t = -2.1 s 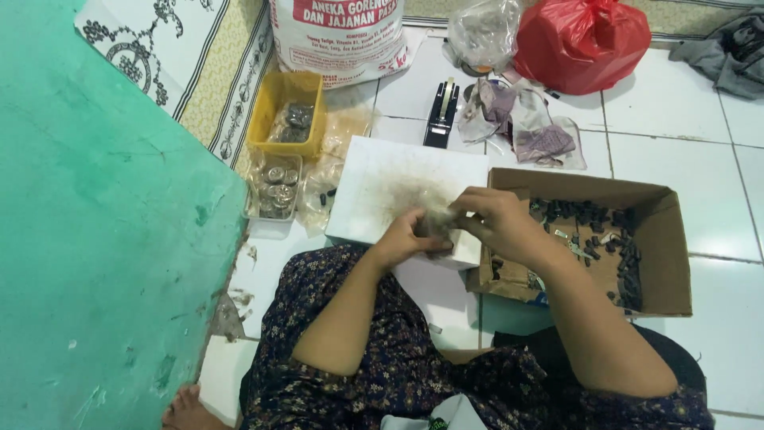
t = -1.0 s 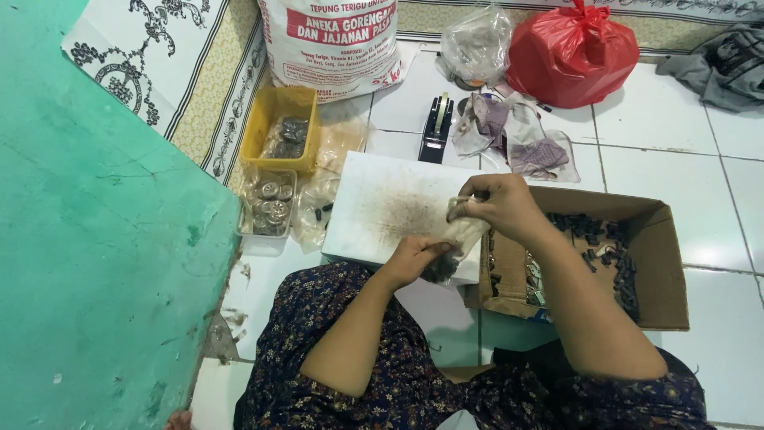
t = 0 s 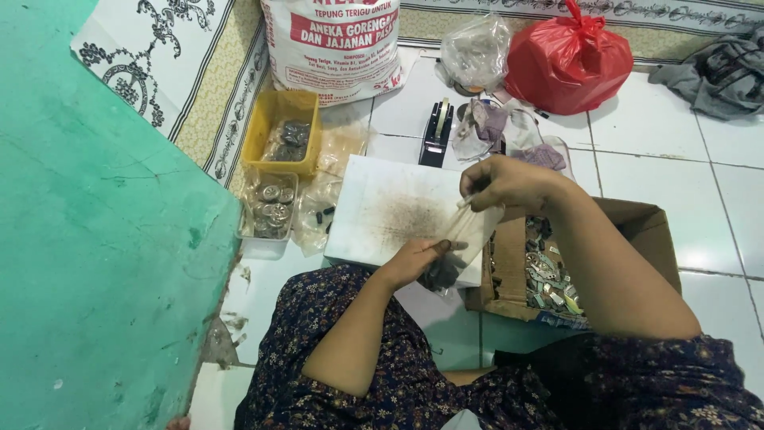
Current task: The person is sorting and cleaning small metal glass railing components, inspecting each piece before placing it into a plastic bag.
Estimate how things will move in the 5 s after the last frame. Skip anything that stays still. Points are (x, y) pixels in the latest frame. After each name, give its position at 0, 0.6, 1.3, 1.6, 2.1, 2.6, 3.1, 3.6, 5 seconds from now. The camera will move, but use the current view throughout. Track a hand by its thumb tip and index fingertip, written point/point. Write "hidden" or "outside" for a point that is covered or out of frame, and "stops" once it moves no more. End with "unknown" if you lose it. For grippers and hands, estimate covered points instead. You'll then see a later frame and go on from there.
clear plastic bag of small dark parts: (455, 246) (445, 250) (497, 305) (497, 369) (510, 269) (464, 232) (449, 231) (450, 240) (451, 246)
left hand: (462, 244)/(467, 261) (452, 224)/(443, 189) (474, 287)/(469, 280) (522, 375)/(515, 359) (489, 285)/(479, 270) (444, 186)/(440, 161) (437, 188)/(429, 180) (417, 199)/(429, 200) (423, 220)/(424, 219)
right hand: (475, 210)/(463, 205) (471, 223)/(466, 203) (541, 308)/(545, 313) (584, 355)/(580, 345) (541, 290)/(551, 280) (484, 188)/(490, 157) (451, 183)/(456, 175) (465, 195)/(453, 188) (449, 214)/(452, 209)

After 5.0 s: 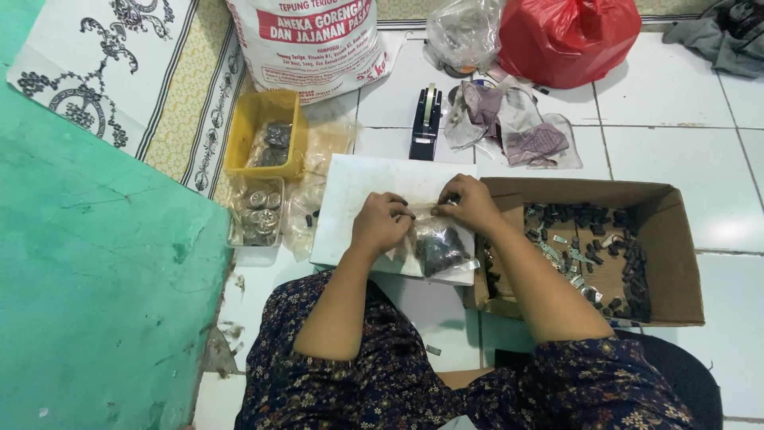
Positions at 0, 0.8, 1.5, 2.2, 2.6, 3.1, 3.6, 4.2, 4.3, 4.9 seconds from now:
left hand: (406, 218)/(409, 217) (398, 226)/(410, 220) (441, 257)/(439, 222) (442, 257)/(439, 224) (440, 257)/(436, 231) (443, 256)/(437, 227) stops
right hand: (437, 209)/(441, 203) (457, 226)/(450, 225) (448, 247)/(442, 225) (448, 245)/(442, 226) (442, 240)/(443, 229) (441, 134)/(441, 131) (426, 132)/(443, 137) (425, 133)/(436, 131) (423, 138)/(436, 138) (425, 162)/(438, 160)

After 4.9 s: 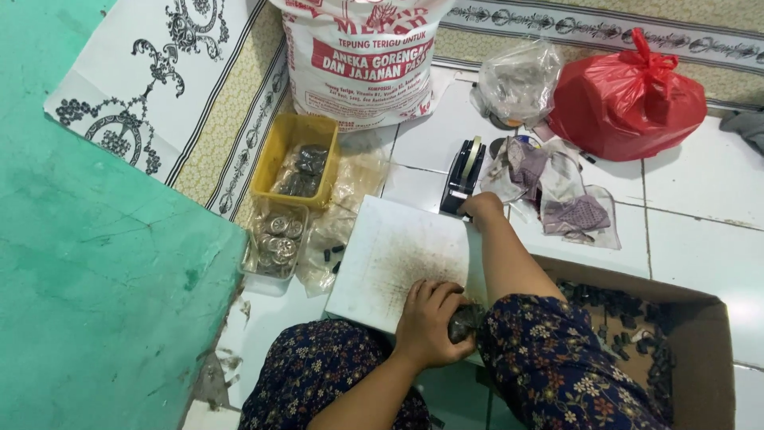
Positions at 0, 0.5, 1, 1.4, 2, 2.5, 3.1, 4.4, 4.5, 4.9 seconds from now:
clear plastic bag of small dark parts: (466, 322) (466, 323) (468, 324) (468, 327) (468, 324) (464, 319) (458, 320) (449, 297) (440, 291) (408, 262)
left hand: (472, 335)/(467, 301) (470, 339)/(454, 304) (471, 337)/(456, 319) (469, 337)/(460, 318) (459, 315)/(453, 291) (459, 307)/(451, 292) (438, 282)/(430, 270) (445, 283)/(440, 277) (439, 269)/(432, 276) (405, 241)/(404, 246)
right hand: (458, 213)/(471, 213) (466, 254)/(468, 255) (469, 300)/(474, 301) (468, 304)/(472, 288) (490, 295)/(501, 293) (456, 333)/(482, 312) (474, 330)/(481, 316) (458, 293)/(458, 283) (448, 288)/(448, 278) (409, 250)/(409, 244)

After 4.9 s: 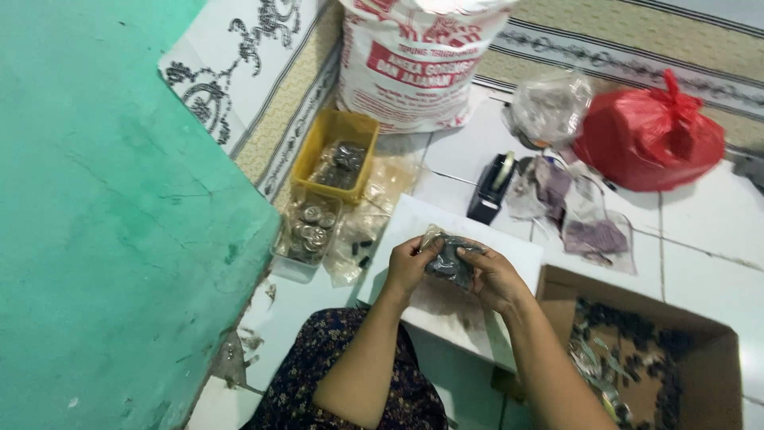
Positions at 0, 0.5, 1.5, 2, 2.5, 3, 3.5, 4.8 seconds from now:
clear plastic bag of small dark parts: (449, 258) (364, 147) (341, 153) stops
left hand: (447, 238)/(443, 244) (365, 215)/(374, 204) (336, 140)/(336, 146) (455, 187)/(454, 180) (600, 349)/(603, 340) (574, 380)/(574, 376) (575, 381)/(575, 380) (572, 370)/(579, 363)
right hand: (453, 247)/(450, 241) (375, 139)/(376, 137) (349, 153)/(348, 147) (463, 205)/(462, 189) (655, 374)/(659, 361) (645, 386)/(642, 373) (644, 381)/(642, 372) (618, 372)/(616, 362)

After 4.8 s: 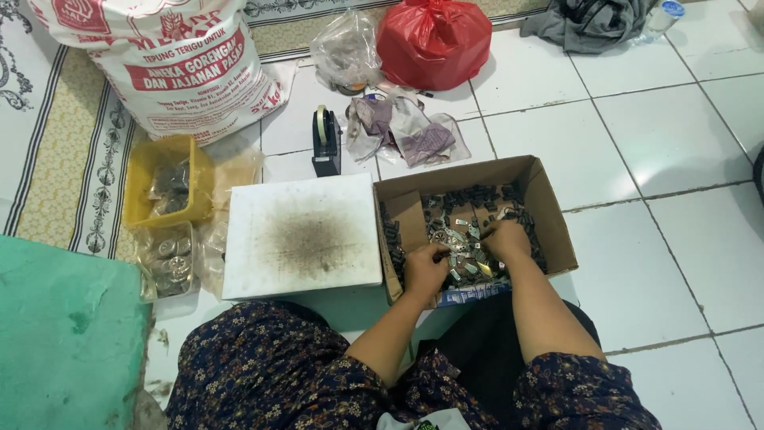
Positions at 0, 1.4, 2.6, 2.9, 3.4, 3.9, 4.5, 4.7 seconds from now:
left hand: (443, 259)/(447, 251) (460, 254)/(464, 243) (457, 231)/(458, 221) (460, 207)/(464, 199) (469, 208)/(478, 198) (467, 211)/(466, 199) stops
right hand: (484, 242)/(483, 234) (486, 242)/(482, 238) (485, 237)/(488, 229) (491, 226)/(490, 221) (492, 220)/(494, 216) (495, 217)/(498, 214) (489, 215)/(492, 211) (482, 203)/(484, 199)

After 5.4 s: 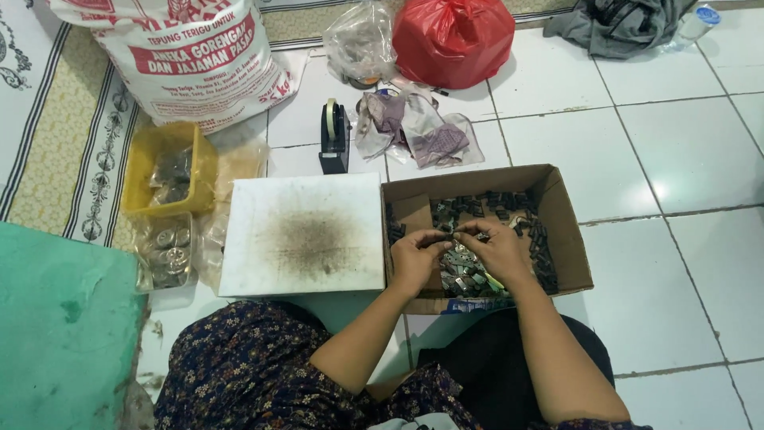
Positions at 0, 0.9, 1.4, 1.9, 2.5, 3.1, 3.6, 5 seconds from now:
small black railing component: (452, 236) (453, 245) (448, 248) (351, 212) (243, 189) (248, 190) stops
left hand: (450, 242)/(445, 235) (452, 251)/(449, 242) (451, 256)/(447, 245) (353, 217)/(351, 208) (239, 204)/(229, 183) (250, 208)/(239, 185) (254, 208)/(243, 185) (487, 259)/(492, 251)
right hand: (456, 235)/(459, 229) (458, 248)/(459, 240) (451, 253)/(453, 246) (357, 220)/(361, 206) (254, 193)/(250, 188) (255, 194)/(254, 188) (259, 196)/(259, 188) (530, 233)/(527, 233)

